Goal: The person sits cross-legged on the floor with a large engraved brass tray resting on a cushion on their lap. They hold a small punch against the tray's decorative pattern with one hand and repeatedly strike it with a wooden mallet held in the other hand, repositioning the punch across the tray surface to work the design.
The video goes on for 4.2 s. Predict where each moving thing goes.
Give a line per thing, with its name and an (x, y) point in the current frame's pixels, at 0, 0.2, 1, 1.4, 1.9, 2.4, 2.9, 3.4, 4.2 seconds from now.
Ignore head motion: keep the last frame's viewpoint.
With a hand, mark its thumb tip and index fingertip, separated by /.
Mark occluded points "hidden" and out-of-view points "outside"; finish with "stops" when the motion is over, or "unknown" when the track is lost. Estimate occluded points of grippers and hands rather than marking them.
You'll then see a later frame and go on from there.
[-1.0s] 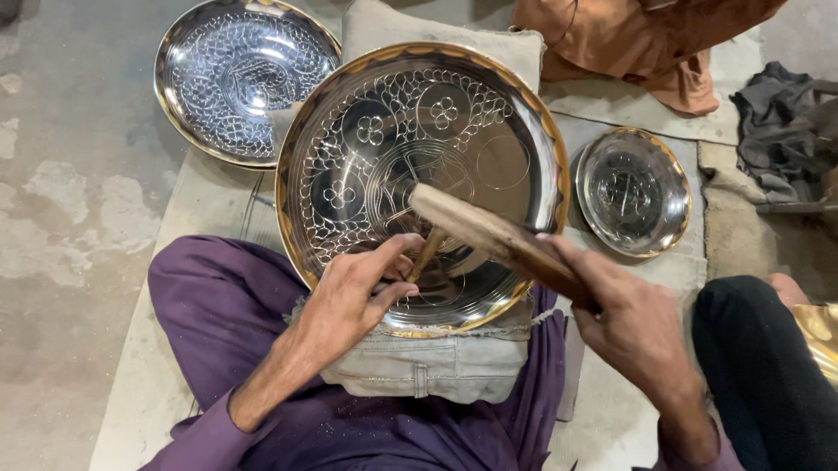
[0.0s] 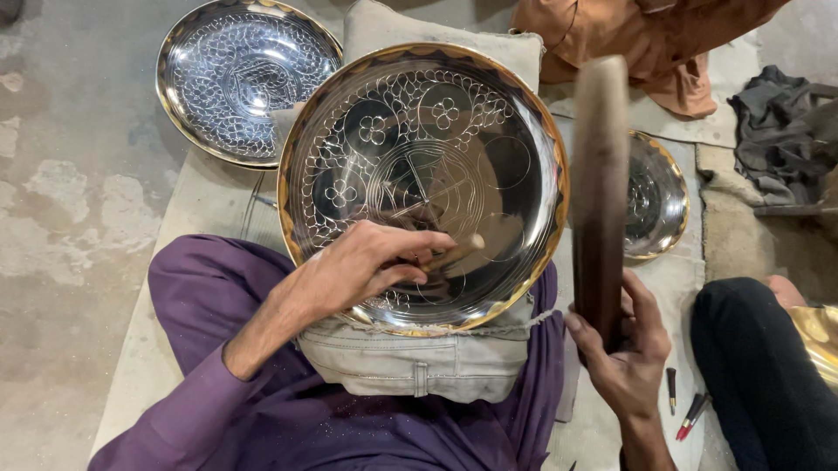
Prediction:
long wooden mallet: (600, 209) (560, 232) (506, 247) (571, 259) (506, 243) (500, 187) (490, 176) (486, 161) (450, 192)
small brass-colored punch: (449, 255) (454, 261) (443, 252) (454, 265) (444, 256) (422, 236) (412, 234) (395, 236) (400, 236)
left hand: (425, 280)/(454, 233) (425, 283)/(458, 238) (421, 281)/(442, 228) (416, 287)/(451, 245) (414, 280)/(440, 236) (409, 271)/(415, 223) (405, 274)/(404, 226) (402, 264)/(392, 218) (404, 269)/(391, 222)
right hand: (571, 317)/(602, 273) (556, 315)/(594, 266) (558, 314)/(565, 251) (551, 315)/(573, 273) (545, 308)/(563, 264) (552, 256)/(552, 190) (536, 241)/(529, 171) (547, 246)/(548, 175) (547, 230)/(519, 172)

